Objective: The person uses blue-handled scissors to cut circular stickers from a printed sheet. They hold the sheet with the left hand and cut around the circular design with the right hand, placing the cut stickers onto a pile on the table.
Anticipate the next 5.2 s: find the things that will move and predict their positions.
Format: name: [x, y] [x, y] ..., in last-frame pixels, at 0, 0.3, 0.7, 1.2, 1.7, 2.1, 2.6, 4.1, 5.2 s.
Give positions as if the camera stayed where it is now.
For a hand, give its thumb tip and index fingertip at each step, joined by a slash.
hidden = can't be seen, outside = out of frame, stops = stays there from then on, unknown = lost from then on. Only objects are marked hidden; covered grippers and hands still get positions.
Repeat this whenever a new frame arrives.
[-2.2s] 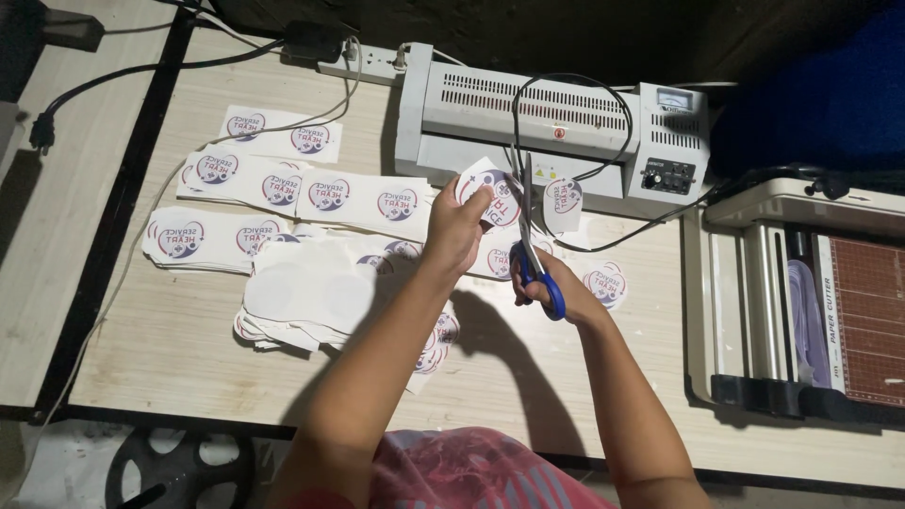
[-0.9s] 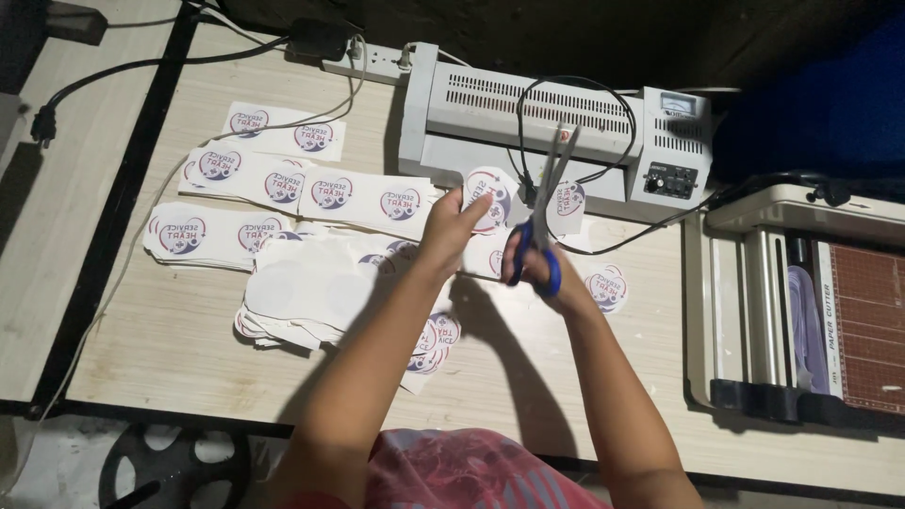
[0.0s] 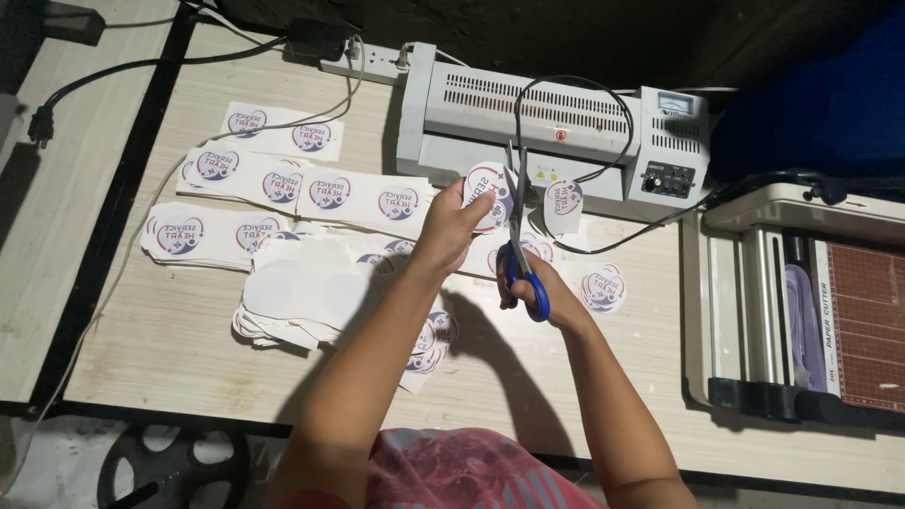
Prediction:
blue-handled scissors: [516, 243] [521, 246] [527, 246] [529, 247] [532, 250] [534, 255] [636, 275] [542, 256] [605, 235]
round logo sticker: [488, 197] [486, 197] [487, 198] [486, 203] [486, 210] [489, 214] [591, 281] [610, 282] [610, 282]
left hand: [491, 194]/[498, 185] [489, 194]/[497, 180] [493, 194]/[497, 192] [492, 197]/[490, 195] [492, 204]/[484, 206] [480, 204]/[479, 207] [579, 276]/[580, 264] [491, 281]/[496, 261] [528, 266]/[514, 248]
right hand: [522, 289]/[501, 274] [519, 288]/[514, 277] [517, 290]/[520, 278] [520, 288]/[523, 277] [528, 294]/[527, 282] [520, 286]/[530, 286] [608, 280]/[619, 285] [524, 271]/[538, 270] [569, 239]/[586, 239]

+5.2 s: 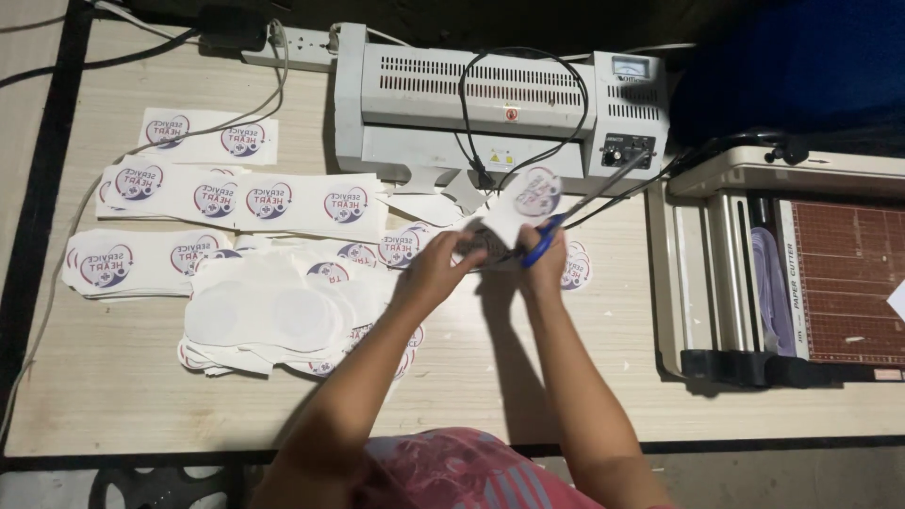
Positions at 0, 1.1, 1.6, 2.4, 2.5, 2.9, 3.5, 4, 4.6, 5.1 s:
blue-handled scissors: [561, 221] [472, 225] [445, 244] [461, 239] [462, 239] [464, 240] [464, 239] [472, 241] [480, 241] [480, 240]
round logo sticker on white paper: [529, 198] [397, 143] [397, 149] [417, 151] [418, 148] [422, 153] [425, 151] [436, 144] [447, 145] [461, 152]
left hand: [484, 261]/[468, 243] [402, 182]/[398, 175] [418, 184]/[413, 177] [441, 186]/[440, 177] [443, 186]/[441, 177] [446, 186]/[445, 181] [445, 188]/[443, 181] [443, 183]/[442, 184] [444, 185]/[445, 185] [445, 185]/[445, 203]
right hand: [525, 228]/[542, 225] [456, 256]/[457, 240] [436, 290]/[432, 265] [450, 280]/[450, 263] [451, 278]/[451, 263] [453, 281]/[449, 261] [454, 279]/[452, 264] [457, 280]/[460, 265] [464, 279]/[471, 265] [469, 285]/[471, 266]

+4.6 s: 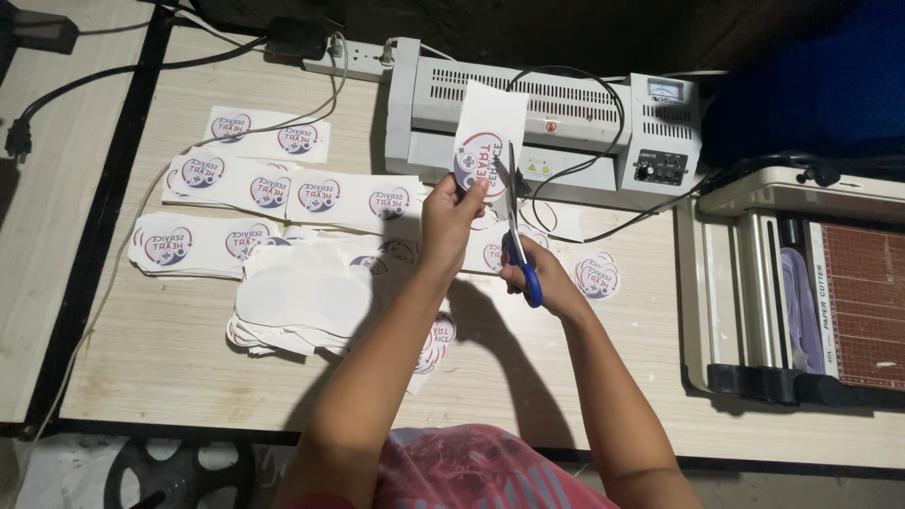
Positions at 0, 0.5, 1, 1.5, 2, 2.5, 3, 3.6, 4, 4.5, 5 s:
blue-handled scissors: [515, 238] [516, 236] [515, 228] [511, 233] [516, 233] [520, 234] [516, 244] [519, 246] [516, 251] [504, 259] [509, 255]
round logo sticker on white paper: [484, 153] [496, 159] [503, 166] [506, 171] [503, 170] [508, 180] [494, 186] [493, 195] [483, 199] stops
left hand: [486, 183]/[486, 183] [486, 182]/[485, 200] [498, 191]/[494, 209] [501, 195]/[499, 217] [491, 189]/[492, 203] [491, 193]/[496, 201] [473, 187]/[477, 192] [476, 190]/[480, 183] [468, 186]/[471, 178] [488, 206]/[489, 197] [495, 208]/[497, 214]
right hand: [499, 271]/[504, 262] [505, 275]/[504, 262] [518, 275]/[494, 258] [519, 268]/[490, 255] [501, 269]/[500, 258] [515, 270]/[500, 256] [501, 277]/[502, 269] [514, 283]/[504, 273] [504, 288]/[507, 282] [489, 292]/[493, 286] [505, 291]/[494, 279]

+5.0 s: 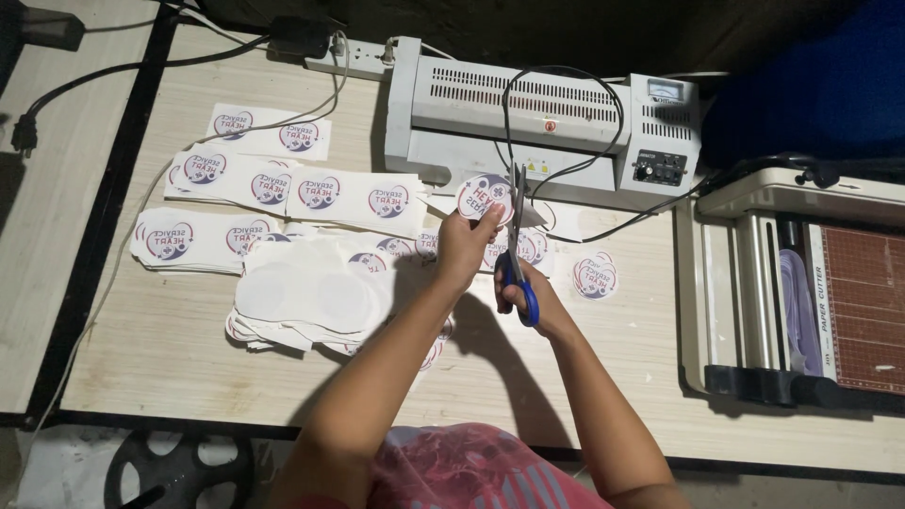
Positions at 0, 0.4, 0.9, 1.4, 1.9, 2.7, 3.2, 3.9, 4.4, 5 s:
blue-handled scissors: [513, 254] [515, 252] [524, 255] [528, 253] [552, 236] [646, 263] [630, 264] [511, 235] [533, 232] [592, 223]
round logo sticker on white paper: [485, 199] [487, 200] [491, 199] [495, 203] [508, 219] [625, 268] [613, 264] [600, 269] stops
paper strip with two logo stickers: hidden hidden hidden hidden hidden [480, 252] [480, 252] [480, 252] [476, 246] [502, 230]
left hand: [500, 208]/[502, 214] [501, 209]/[502, 213] [499, 207]/[501, 216] [503, 214]/[502, 225] [509, 228]/[510, 229] [593, 276]/[594, 265] [577, 297]/[588, 284] [474, 268]/[477, 254] [466, 258]/[472, 251] [475, 246]/[465, 220]
right hand: [509, 291]/[498, 278] [501, 288]/[500, 278] [509, 288]/[512, 279] [518, 288]/[517, 280] [521, 266]/[530, 253] [619, 275]/[631, 279] [625, 289]/[636, 279] [510, 252]/[519, 243] [511, 247]/[524, 243] [554, 238]/[565, 227]

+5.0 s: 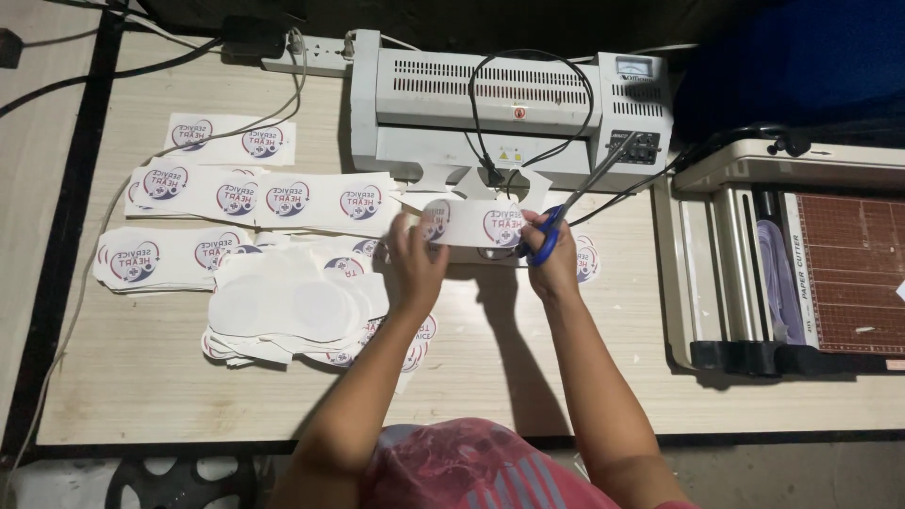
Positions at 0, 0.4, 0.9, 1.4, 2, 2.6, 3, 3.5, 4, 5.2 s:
blue-handled scissors: [561, 212] [601, 184] [583, 211] [470, 262] [481, 253] [483, 250] [484, 238] [488, 230] [491, 228] [502, 232]
paper strip with two logo stickers: [474, 223] [490, 217] [477, 167] [489, 144] [501, 135] [500, 135] [503, 124] [505, 117] [508, 123] [495, 184]
left hand: [445, 244]/[431, 220] [413, 214]/[423, 197] [423, 198]/[422, 191] [428, 199]/[425, 188] [440, 198]/[435, 186] [441, 198]/[435, 184] [442, 185]/[439, 172] [442, 170]/[440, 157] [441, 165]/[443, 156] [452, 173]/[457, 167]
right hand: [524, 230]/[535, 218] [559, 212]/[573, 198] [549, 234]/[556, 222] [472, 313]/[448, 271] [482, 306]/[457, 262] [485, 303]/[460, 259] [482, 290]/[464, 259] [472, 271]/[473, 251] [476, 271]/[482, 253] [499, 279]/[494, 260]

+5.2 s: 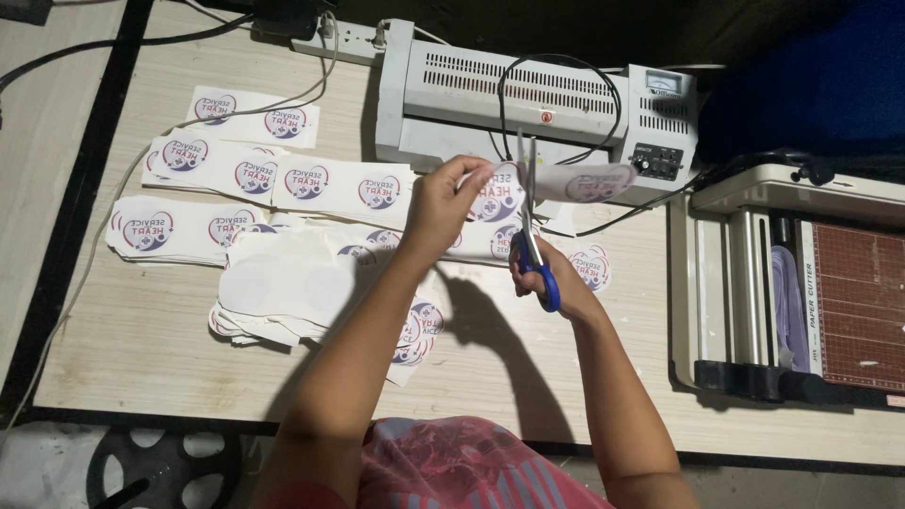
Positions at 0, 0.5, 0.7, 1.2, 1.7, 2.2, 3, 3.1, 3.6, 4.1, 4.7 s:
blue-handled scissors: [527, 235] [536, 238] [538, 240] [537, 238] [536, 235] [537, 237] [521, 237] [521, 238] [515, 238] [506, 239] [504, 234]
paper strip with two logo stickers: [520, 188] [501, 194] [488, 194] [494, 175] [495, 174] [496, 176] [477, 171] [477, 171] [484, 181] [485, 186] [489, 191]
left hand: [487, 171]/[490, 167] [486, 175]/[491, 168] [481, 173]/[480, 160] [489, 191]/[491, 197] [481, 191]/[483, 197] [481, 192]/[481, 198] [459, 172]/[459, 184] [460, 170]/[458, 179] [470, 179]/[467, 186] [470, 181]/[468, 189] [477, 186]/[474, 196]
right hand: [523, 280]/[515, 262] [527, 284]/[527, 262] [527, 286]/[531, 265] [535, 280]/[527, 266] [529, 276]/[529, 266] [536, 280]/[528, 265] [514, 279]/[518, 266] [511, 282]/[517, 266] [523, 281]/[513, 268] [522, 277]/[499, 271] [526, 271]/[487, 267]

